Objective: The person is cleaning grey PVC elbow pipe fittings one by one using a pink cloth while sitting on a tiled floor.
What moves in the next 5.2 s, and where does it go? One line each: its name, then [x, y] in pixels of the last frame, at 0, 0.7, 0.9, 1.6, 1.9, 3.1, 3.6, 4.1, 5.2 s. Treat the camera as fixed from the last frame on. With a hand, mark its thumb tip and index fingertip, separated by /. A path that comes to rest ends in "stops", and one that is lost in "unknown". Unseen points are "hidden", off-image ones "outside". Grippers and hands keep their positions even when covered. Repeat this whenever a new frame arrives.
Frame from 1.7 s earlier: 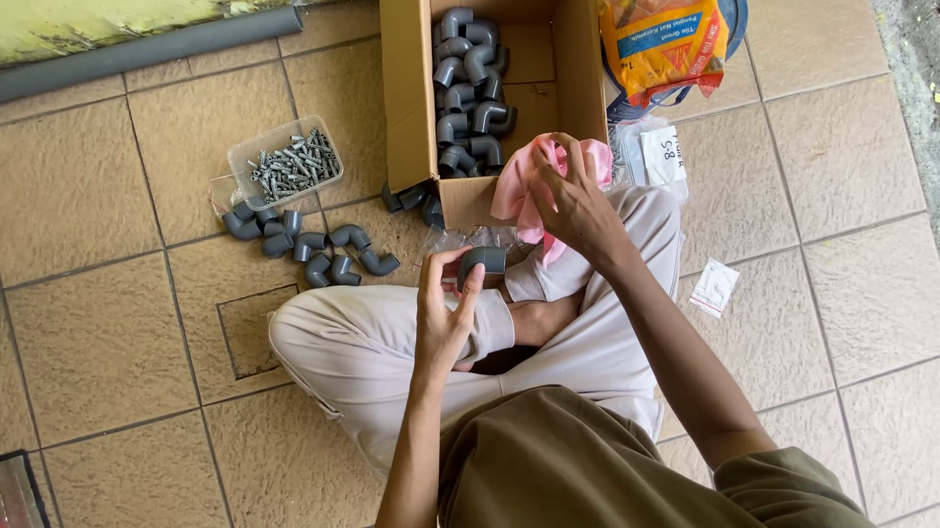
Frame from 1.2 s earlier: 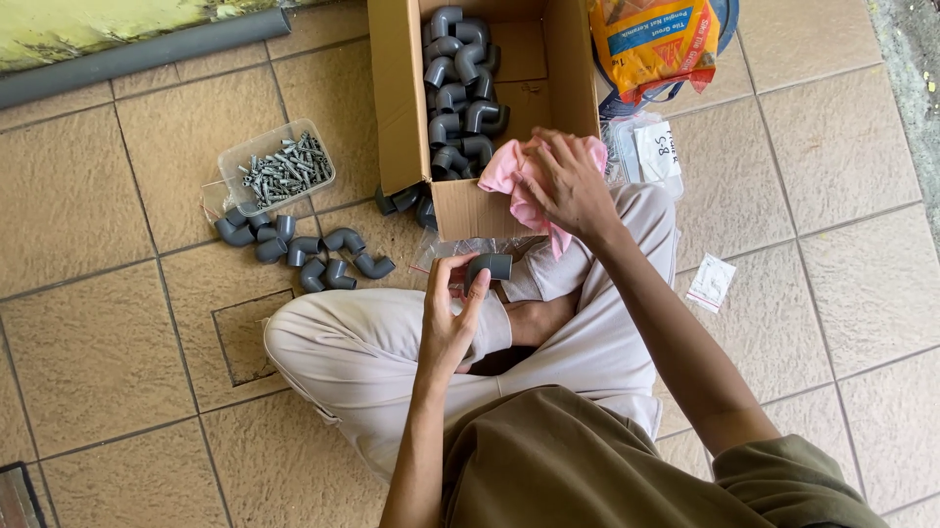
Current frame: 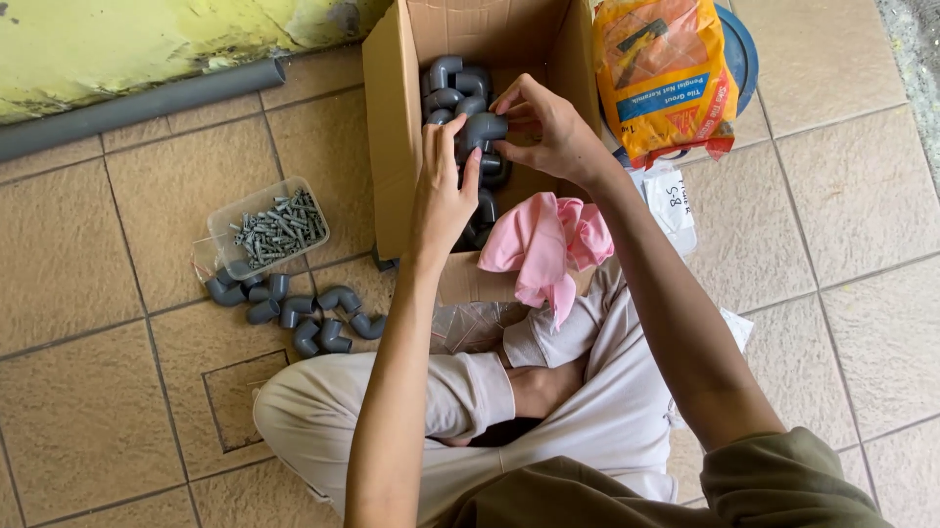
grey PVC elbow fitting: [482, 132] [470, 132] [471, 139] [467, 149] [474, 148] hidden hidden [504, 189] [504, 189]
grey PVC elbow fitting: [339, 298] [339, 298] [339, 298] [339, 298] [339, 298] hidden [394, 345] [531, 392] [563, 444]
left hand: [478, 151]/[466, 117] [463, 157]/[455, 126] [464, 152]/[456, 144] [463, 170]/[455, 142] [474, 161]/[466, 139] [332, 315]/[308, 299] [370, 345]/[372, 335] [557, 432]/[508, 397] [568, 492]/[565, 492]
right hand: [500, 154]/[506, 115] [484, 141]/[482, 112] [486, 152]/[482, 120] [478, 157]/[474, 130] [482, 155]/[478, 138] [303, 320]/[284, 306] [384, 376]/[370, 344] [540, 415]/[553, 368] [571, 445]/[576, 416]

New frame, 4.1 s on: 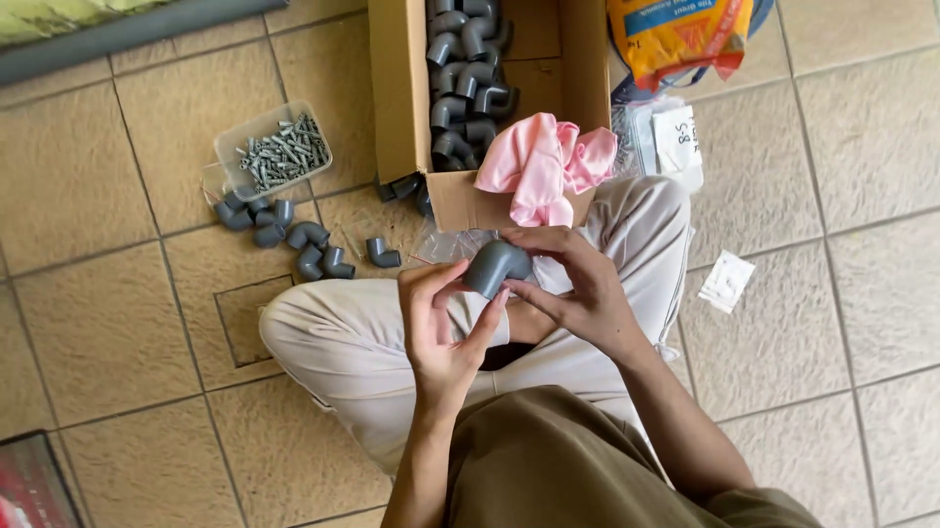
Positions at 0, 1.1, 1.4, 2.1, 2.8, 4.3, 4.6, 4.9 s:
grey PVC elbow fitting: [495, 265] [518, 303] [512, 291] [518, 308] [504, 293] [493, 286] [477, 289] [471, 297]
left hand: [512, 293]/[464, 256] [514, 338]/[504, 327] [508, 319]/[486, 283] [541, 355]/[499, 301] [509, 337]/[474, 280] [474, 301]/[491, 277] [450, 302]/[468, 281] [443, 311]/[466, 287]
right hand: [502, 286]/[513, 238] [524, 305]/[527, 275] [529, 321]/[531, 271] [541, 276]/[501, 278] [508, 319]/[532, 276] [504, 306]/[514, 269] [530, 230]/[527, 176] [530, 197]/[516, 166]

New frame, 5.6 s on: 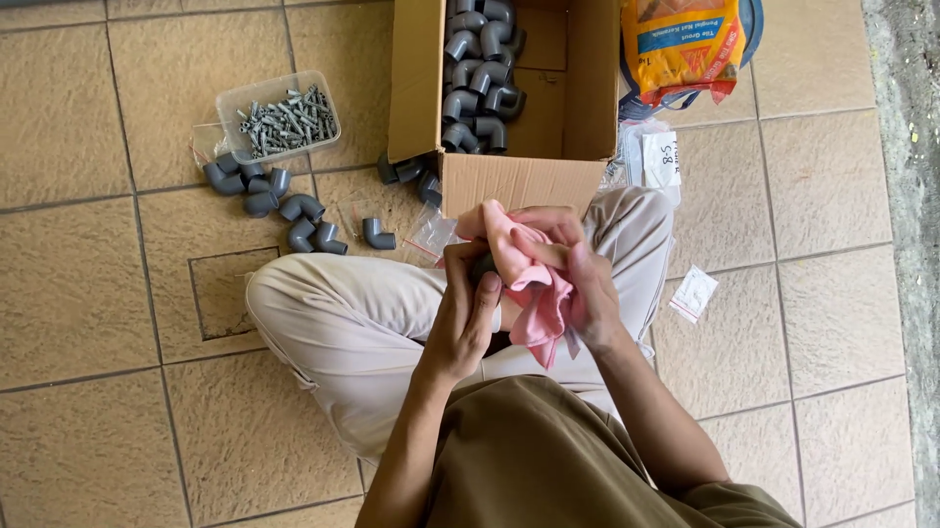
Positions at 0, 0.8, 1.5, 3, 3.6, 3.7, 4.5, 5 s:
pink cloth: [532, 282] [526, 288] [526, 285] [538, 301] [535, 290] [537, 291] [574, 284] [542, 299]
grey PVC elbow fitting: [482, 270] [509, 279] [512, 310] [498, 288] [514, 315] [528, 309] [511, 267] [515, 278]
left hand: [490, 271]/[495, 255] [505, 286]/[516, 269] [503, 282]/[513, 289] [477, 270]/[501, 271] [512, 283]/[530, 272] [526, 286]/[536, 271] [538, 298]/[486, 236] [518, 302]/[527, 241]
right hand: [582, 248]/[515, 232] [548, 265]/[534, 259] [534, 296]/[530, 273] [541, 308]/[528, 259] [522, 306]/[517, 264] [532, 294]/[524, 252] [575, 286]/[591, 232] [549, 269]/[541, 260]

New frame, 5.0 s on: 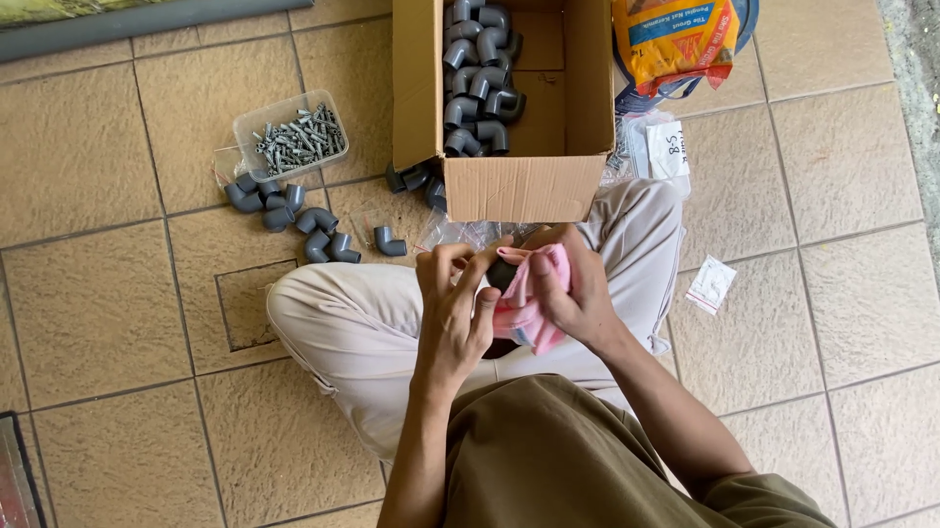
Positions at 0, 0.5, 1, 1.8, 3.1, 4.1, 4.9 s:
pink cloth: [532, 296] [527, 300] [546, 299] [529, 296] [537, 314] [550, 285] [546, 312]
grey PVC elbow fitting: [502, 274] [505, 280] [519, 286] [510, 288] [498, 280] [482, 272] [523, 281]
left hand: [500, 295]/[512, 238] [476, 274]/[499, 299] [531, 299]/[512, 272] [502, 273]/[518, 283] [484, 303]/[513, 269] [467, 274]/[491, 231] [524, 286]/[525, 268]
right hand: [536, 266]/[530, 258] [507, 309]/[516, 258] [547, 255]/[542, 257] [526, 264]/[527, 261] [536, 258]/[515, 271] [559, 263]/[554, 224] [526, 296]/[529, 268]

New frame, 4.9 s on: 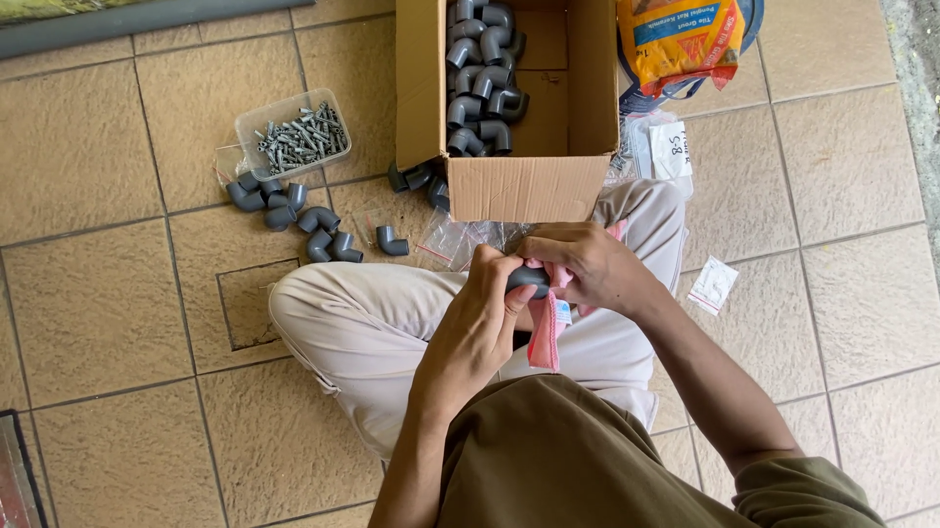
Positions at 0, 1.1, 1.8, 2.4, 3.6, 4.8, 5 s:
pink cloth: [549, 311] [567, 328] [533, 301] [566, 335] [533, 298] [546, 339] [554, 318]
grey PVC elbow fitting: [526, 280] [525, 285] [504, 262] [518, 282] [497, 275] [485, 287] [500, 285]
left hand: [527, 285]/[527, 267] [498, 313]/[523, 245] [455, 274]/[477, 224] [518, 291]/[521, 251] [509, 314]/[487, 229] [464, 285]/[504, 261] [491, 275]/[507, 270]
right hand: [529, 295]/[532, 267] [547, 294]/[524, 291] [515, 290]/[526, 265] [509, 296]/[537, 309] [516, 286]/[524, 265] [512, 311]/[539, 310] [535, 295]/[554, 287]

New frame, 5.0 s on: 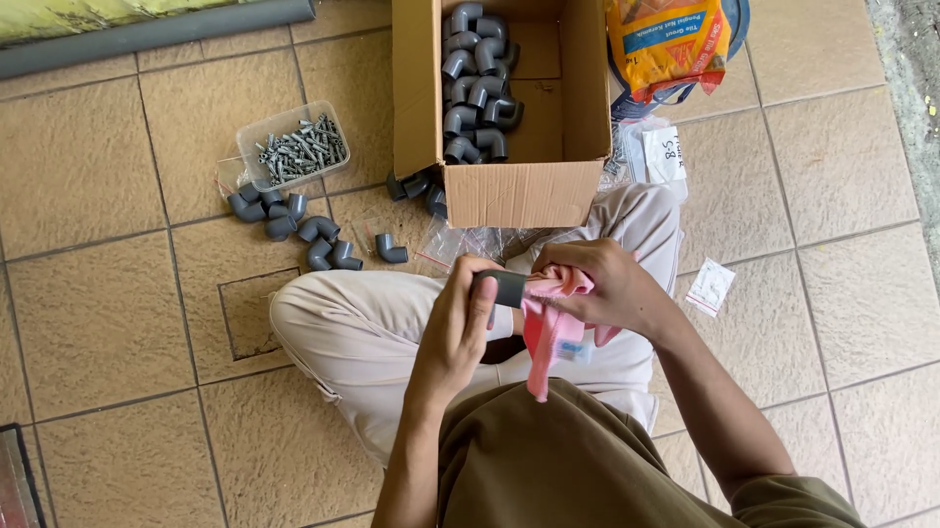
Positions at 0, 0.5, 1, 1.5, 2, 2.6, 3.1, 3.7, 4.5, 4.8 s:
pink cloth: [552, 320] [582, 342] [544, 323] [528, 313] [561, 321] [546, 292] [538, 282] [553, 317] [549, 326] [542, 265]
grey PVC elbow fitting: [498, 287] [516, 287] [514, 281] [501, 279] [493, 269] [492, 277] [498, 274] [515, 274] [542, 280] [527, 299]
left hand: [488, 277]/[504, 273] [529, 307]/[543, 272] [510, 289]/[522, 254] [487, 280]/[512, 242] [495, 280]/[496, 255] [504, 278]/[511, 265] [492, 272]/[501, 259] [528, 298]/[555, 274] [557, 298]/[552, 246] [535, 279]/[533, 261]
right hand: [533, 297]/[552, 289] [514, 295]/[549, 298] [510, 291]/[546, 290] [514, 291]/[524, 271] [525, 275]/[513, 269] [548, 296]/[521, 265] [566, 253]/[524, 239] [543, 230]/[531, 264] [531, 232]/[508, 239] [527, 269]/[526, 254]

